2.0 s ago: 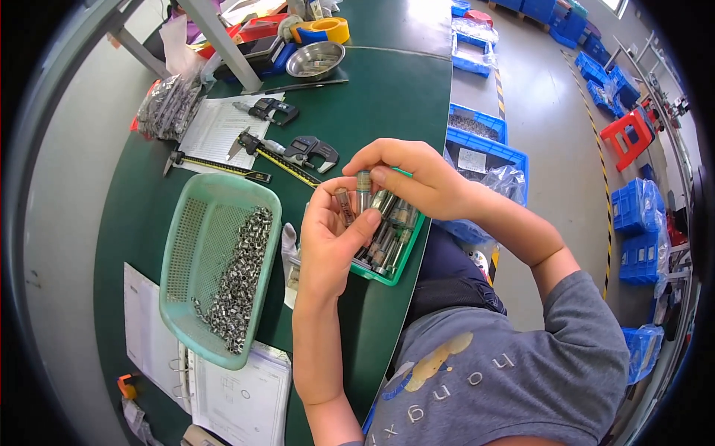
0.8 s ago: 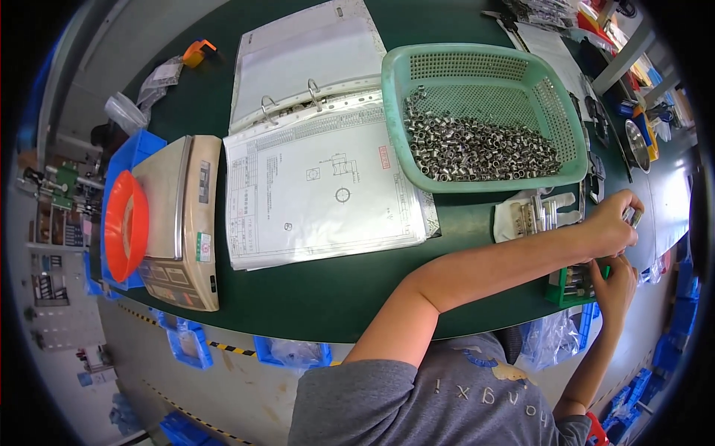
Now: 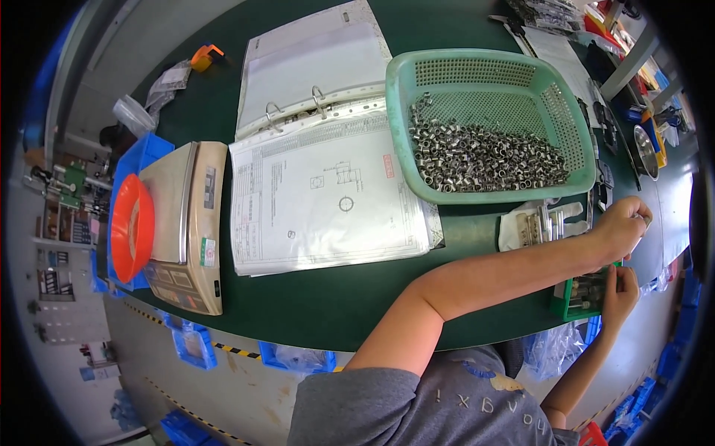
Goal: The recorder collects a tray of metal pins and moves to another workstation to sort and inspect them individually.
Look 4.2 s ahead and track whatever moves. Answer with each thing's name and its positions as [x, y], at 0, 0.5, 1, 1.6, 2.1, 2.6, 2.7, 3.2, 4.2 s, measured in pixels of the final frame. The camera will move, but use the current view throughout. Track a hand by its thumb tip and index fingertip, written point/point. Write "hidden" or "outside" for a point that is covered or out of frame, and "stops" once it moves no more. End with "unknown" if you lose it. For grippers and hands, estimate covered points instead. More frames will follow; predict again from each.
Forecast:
metal pin gauge with label band: [646, 221] [638, 233] [625, 238] hidden hidden [604, 157] stops
slim metal pin gauge: hidden hidden [609, 231] hidden hidden [614, 189] [612, 192] [612, 188] hidden
left hand: [641, 232]/[645, 221] [640, 234]/[642, 216] [627, 245]/[624, 225] [640, 248]/[637, 245] [634, 210]/[637, 214] [625, 173]/[629, 188] [624, 173]/[628, 186] [625, 164]/[632, 178] [484, 9]/[498, 2]
right hand: [614, 265]/[614, 275] [614, 267]/[614, 276] [622, 261]/[629, 254] [616, 166]/[617, 162] [641, 253]/[641, 246] [611, 284]/[612, 280] [605, 281]/[605, 277] [596, 280]/[604, 277] [551, 264]/[555, 232]

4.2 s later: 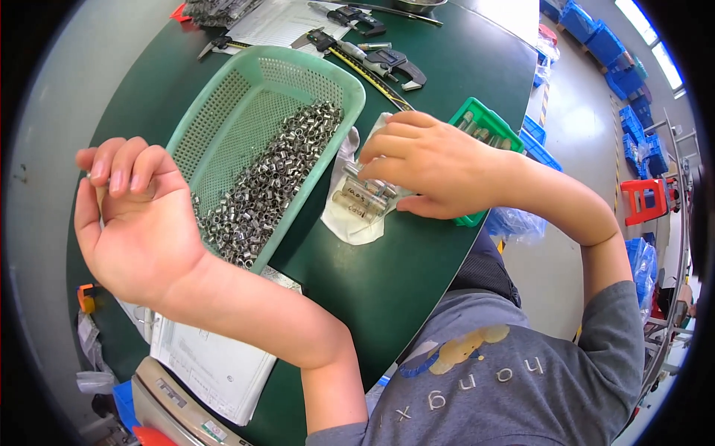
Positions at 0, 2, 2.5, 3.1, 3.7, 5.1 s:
short steel pin gauge: hidden [342, 229] [335, 235] [329, 238] [339, 224] [341, 223]
right hand: [408, 199]/[375, 177] [387, 292]/[360, 247] [382, 293]/[360, 256] [382, 291]/[354, 258] [382, 291]/[364, 245] [380, 286]/[363, 229]

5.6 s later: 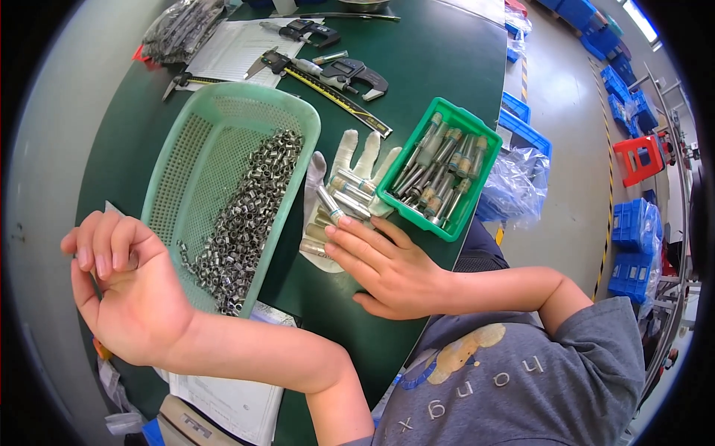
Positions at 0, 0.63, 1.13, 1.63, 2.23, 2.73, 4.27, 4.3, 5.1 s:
slim metal pin gauge: hidden hidden [131, 237] [166, 176] [314, 125] [344, 52] [333, 46] stops
right hand: [364, 295]/[335, 247] [373, 291]/[346, 244] [376, 289]/[348, 267] [379, 293]/[350, 272] [337, 144]/[322, 102] [357, 44]/[351, 42] [453, 143]/[454, 135] [454, 141]/[455, 134] [483, 88]/[469, 69]

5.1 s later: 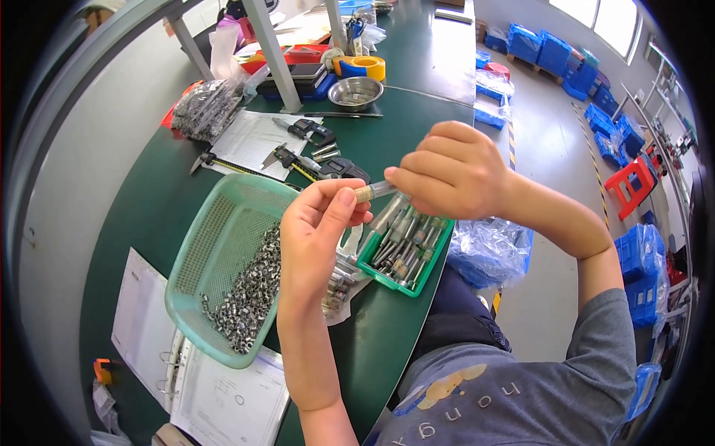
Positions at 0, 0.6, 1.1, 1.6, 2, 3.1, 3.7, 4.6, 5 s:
metal pin gauge with yellowish tape: [374, 191] [364, 188] [338, 141] [334, 106] [343, 131] [284, 225] [313, 218] [365, 208] [336, 223]
metal pin gauge in clear sleeve: [385, 212] [381, 215] hidden hidden hidden [283, 211] [312, 204] [330, 204] [337, 204]
left hand: [352, 189]/[361, 186] [332, 178]/[353, 179] [312, 159]/[295, 158] [301, 140]/[294, 146] [336, 149]/[315, 148] [266, 203]/[270, 186] [301, 190]/[301, 173] [390, 211]/[372, 179] [341, 195]/[335, 172]
right hand: [417, 181]/[402, 172] [409, 198]/[399, 185] [360, 152]/[355, 143] [375, 115]/[366, 100] [388, 138]/[374, 123] [434, 216]/[426, 214] [418, 205]/[412, 199] [398, 191]/[381, 194] [424, 225]/[420, 223]

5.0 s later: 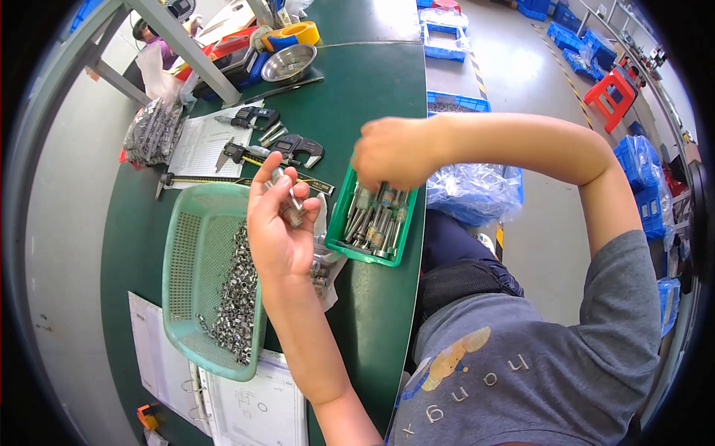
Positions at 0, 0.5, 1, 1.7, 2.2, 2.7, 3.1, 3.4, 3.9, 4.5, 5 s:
metal pin gauge with yellowish tape: [290, 210] [304, 207] [258, 212] [330, 225] [340, 233] hidden hidden hidden [331, 204] [332, 206] [312, 209]
metal pin gauge in clear sleeve: [286, 190] [303, 190] [261, 196] hidden hidden hidden hidden hidden hidden hidden hidden
metal pin gauge with blue band: [341, 190] [343, 198] [349, 188] [359, 172] [349, 197] [309, 166] [320, 171] [327, 175] [339, 182] hidden hidden
thick metal pin gauge: hidden hidden hidden hidden hidden hidden hidden hidden [362, 147] [340, 168] [322, 179]
left hand: [285, 179]/[275, 155] [296, 181]/[289, 162] [240, 187]/[234, 168] [334, 185]/[344, 169] [340, 181]/[349, 156] [282, 155]/[285, 150] [293, 137]/[283, 128] [282, 137]/[273, 127] [329, 170]/[328, 147] [311, 159]/[320, 153] [288, 161]/[296, 162]
right hand: [393, 182]/[388, 181] [341, 156]/[342, 162] [395, 307]/[373, 307] [374, 137]/[346, 136] [360, 165]/[329, 155] [410, 192]/[405, 173] [409, 170]/[411, 164] [415, 138]/[424, 139] [390, 136]/[380, 129] [359, 163]/[352, 158] [415, 180]/[413, 184]

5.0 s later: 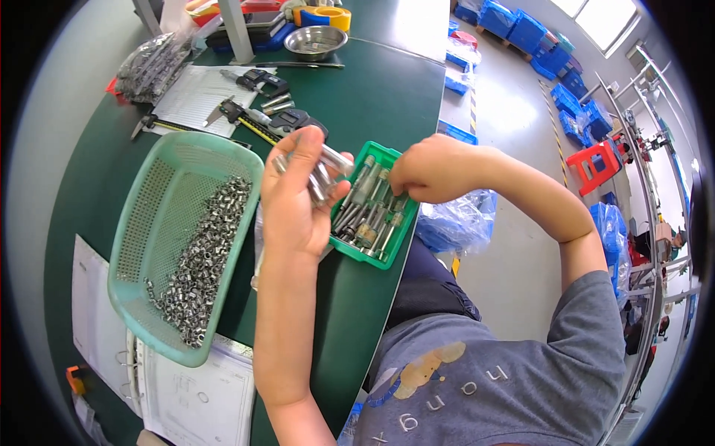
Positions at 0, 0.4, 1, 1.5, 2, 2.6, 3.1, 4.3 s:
metal pin gauge with yellowish tape: [314, 187] [294, 167] hidden hidden hidden hidden [133, 242] hidden
metal pin gauge with taped end: hidden hidden [366, 118] [405, 90] [359, 62] [336, 73] [291, 88] [276, 102]
left hand: [308, 128]/[310, 134] [319, 136]/[318, 122] [320, 152]/[328, 119] [371, 106]/[366, 101] [350, 86]/[350, 88] [184, 141]/[195, 139] [101, 215]/[107, 203] unknown
right hand: [414, 188]/[408, 192] [415, 194]/[416, 192] [388, 142]/[361, 118] [404, 89]/[386, 85] [405, 50]/[379, 48] [348, 63]/[347, 68] [296, 96]/[300, 92] [296, 99]/[308, 99]

